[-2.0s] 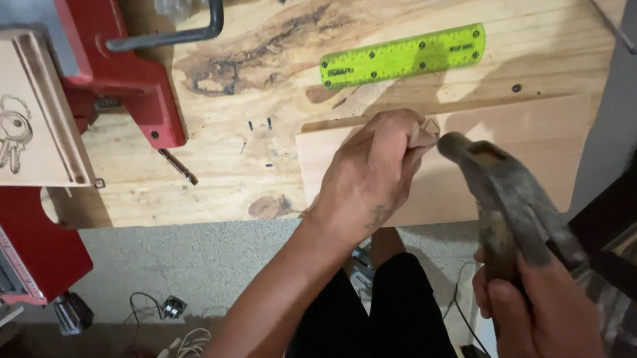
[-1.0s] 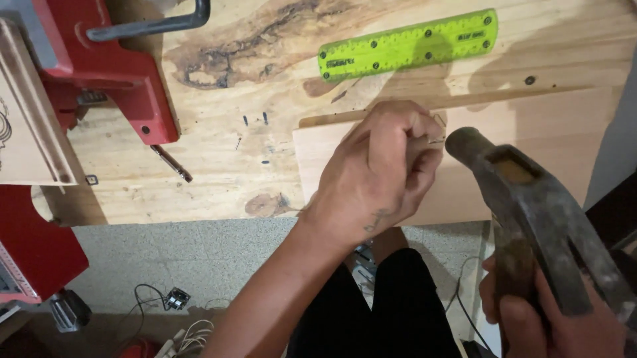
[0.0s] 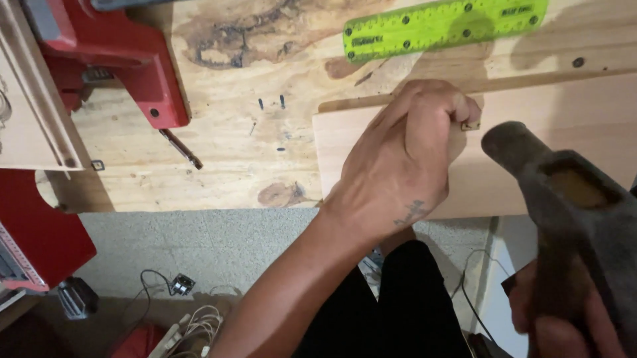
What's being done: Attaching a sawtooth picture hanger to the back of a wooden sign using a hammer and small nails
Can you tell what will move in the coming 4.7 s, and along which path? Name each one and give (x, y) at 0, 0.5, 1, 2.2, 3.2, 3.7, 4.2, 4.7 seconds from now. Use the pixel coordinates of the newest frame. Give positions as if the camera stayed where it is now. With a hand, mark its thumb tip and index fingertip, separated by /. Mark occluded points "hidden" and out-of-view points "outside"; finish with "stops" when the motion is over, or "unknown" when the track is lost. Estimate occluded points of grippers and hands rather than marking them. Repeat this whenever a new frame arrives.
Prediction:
claw hammer with wooden handle: (567, 234) (534, 204) (567, 202) (582, 220) (518, 193) (569, 221) (531, 191) (539, 207)
left hand: (437, 131)/(457, 113) (443, 122)/(457, 128) (426, 122)/(468, 124) (422, 144)/(450, 149) (432, 156)/(437, 147) (432, 152)/(432, 149) (427, 150)/(432, 145) (423, 148)/(430, 143)
right hand: (541, 280)/(511, 284) (534, 280)/(514, 247) (558, 279)/(518, 261) (570, 289)/(537, 250) (520, 265)/(496, 267) (546, 286)/(505, 285) (525, 262)/(499, 251) (515, 263)/(501, 234)

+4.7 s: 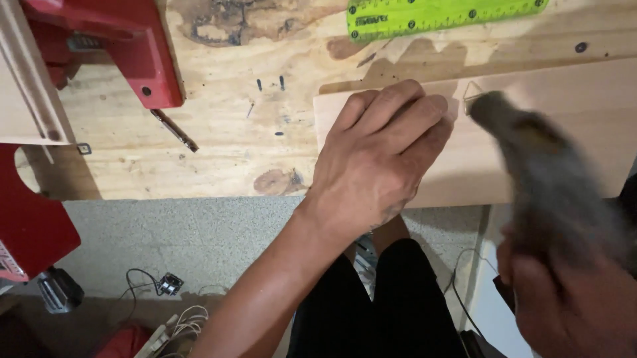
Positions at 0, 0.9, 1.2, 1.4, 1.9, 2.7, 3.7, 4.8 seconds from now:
claw hammer with wooden handle: (545, 189) (590, 116) (589, 110) (589, 113) (585, 117) (609, 100) (631, 265) outside
small nail: (250, 110) (250, 110) (250, 110) (250, 110) (250, 110) (250, 110) (478, 122) (515, 100)
left hand: (433, 127)/(441, 121) (479, 103)/(485, 89) (487, 95)/(486, 93) (480, 99)/(481, 93) (478, 95)/(480, 92) (253, 132)/(247, 128) (460, 126)/(476, 124) (514, 93)/(511, 91)
right hand: (521, 246)/(507, 218) (509, 168)/(496, 111) (510, 160)/(493, 116) (506, 164)/(490, 121) (497, 166)/(492, 112) (517, 166)/(561, 130) (521, 252)/(530, 243) (561, 269)/(553, 228)

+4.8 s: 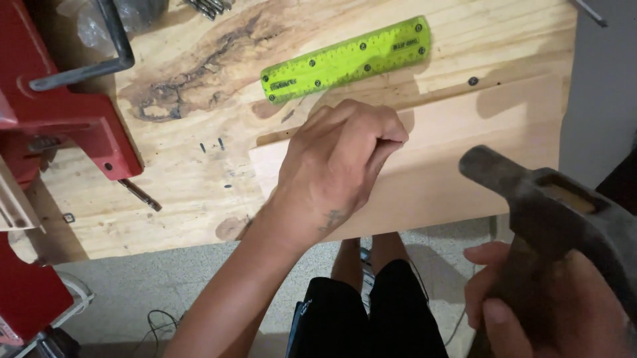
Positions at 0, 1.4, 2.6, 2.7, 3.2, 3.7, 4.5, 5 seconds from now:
claw hammer with wooden handle: (547, 234) (483, 200) (503, 187) (503, 201) (564, 239) (501, 204) (534, 239) (473, 185)
left hand: (404, 136)/(393, 138) (392, 134)/(370, 123) (374, 139)/(378, 128) (370, 136)/(374, 130) (375, 135)/(372, 135) (369, 139)/(366, 137) (377, 130)/(369, 137) (385, 135)/(372, 143)
right hand: (485, 294)/(478, 252) (453, 267)/(451, 180) (486, 248)/(486, 221) (499, 251)/(468, 235) (574, 274)/(482, 270) (475, 255)/(457, 241) (459, 280)/(459, 268) (444, 257)/(465, 212)

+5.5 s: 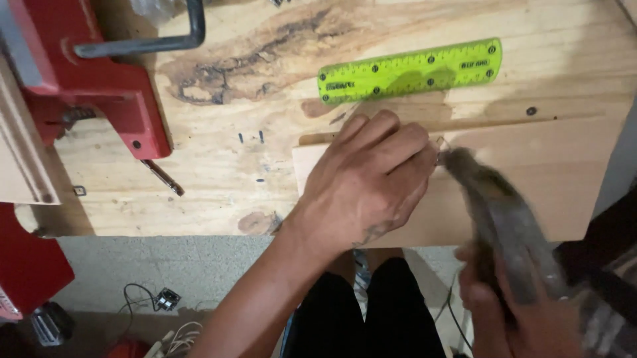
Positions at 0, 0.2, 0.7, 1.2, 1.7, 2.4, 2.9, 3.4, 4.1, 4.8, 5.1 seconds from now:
claw hammer with wooden handle: (500, 227) (550, 257) (512, 217) (532, 232) (536, 231) (540, 233) (532, 231) (523, 222) (529, 230) (522, 225) (516, 223)
left hand: (434, 152)/(429, 161) (432, 150)/(425, 160) (438, 153)/(433, 155) (434, 149)/(424, 162) (428, 148)/(408, 159) (421, 146)/(407, 153) (399, 145)/(433, 157) (389, 147)/(431, 151) (379, 144)/(433, 153) (395, 160)/(431, 159) (392, 160)/(434, 156)
right hand: (488, 290)/(483, 275) (494, 290)/(495, 262) (500, 282)/(496, 241) (502, 287)/(500, 270) (496, 289)/(497, 269) (508, 288)/(500, 280) (509, 298)/(506, 255) (502, 291)/(527, 238) (510, 296)/(533, 237) (509, 295)/(528, 238) (506, 288)/(493, 259)

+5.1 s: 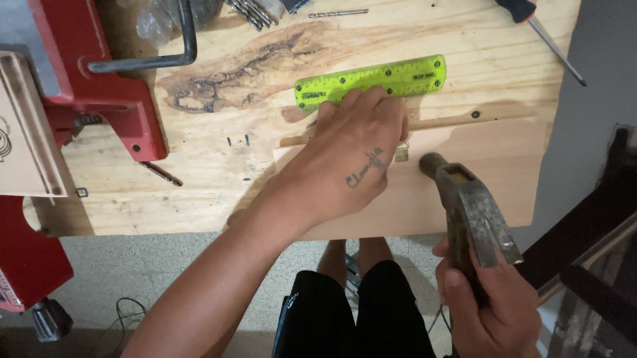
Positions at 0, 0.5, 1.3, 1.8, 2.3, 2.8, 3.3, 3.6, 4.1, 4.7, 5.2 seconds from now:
claw hammer with wooden handle: (463, 211) (461, 213) (459, 212) (460, 213) (436, 219) (344, 222) (342, 216) (341, 207) (336, 211) (347, 211) (380, 295)
left hand: (357, 160)/(391, 155) (356, 156)/(390, 161) (372, 151)/(392, 161) (381, 146)/(398, 148) (401, 140)/(396, 154) (378, 145)/(394, 152) (381, 133)/(414, 136) (307, 153)/(370, 123) (297, 212)/(333, 153) (303, 212)/(333, 156) (310, 209)/(337, 157)
right hand: (455, 267)/(447, 244) (448, 269)/(435, 255) (449, 270)/(436, 249) (452, 268)/(436, 257) (439, 271)/(433, 247) (355, 279)/(356, 233) (345, 265)/(355, 228) (342, 261)/(354, 220) (341, 264)/(352, 221) (340, 268)/(353, 228) (376, 311)/(374, 310)

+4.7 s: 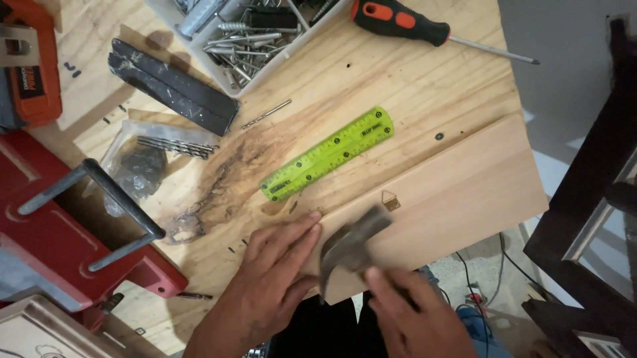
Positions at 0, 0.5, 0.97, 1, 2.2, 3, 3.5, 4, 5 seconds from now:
claw hammer with wooden handle: (356, 257) (427, 292) (489, 272) (493, 273) (482, 246) (454, 225) (460, 245) (458, 253) (447, 229)
left hand: (316, 280)/(318, 226) (321, 277)/(322, 225) (310, 291)/(313, 227) (317, 299)/(313, 228) (369, 320)/(312, 255) (419, 259)/(375, 211) (421, 272)/(369, 212) (418, 277)/(365, 220) (413, 281)/(363, 223)
right hand: (372, 311)/(367, 275) (430, 309)/(427, 308) (460, 323)/(452, 294) (462, 323)/(453, 295) (491, 302)/(477, 265) (476, 279)/(452, 255) (478, 297)/(455, 280) (468, 307)/(449, 276) (462, 277)/(443, 236)

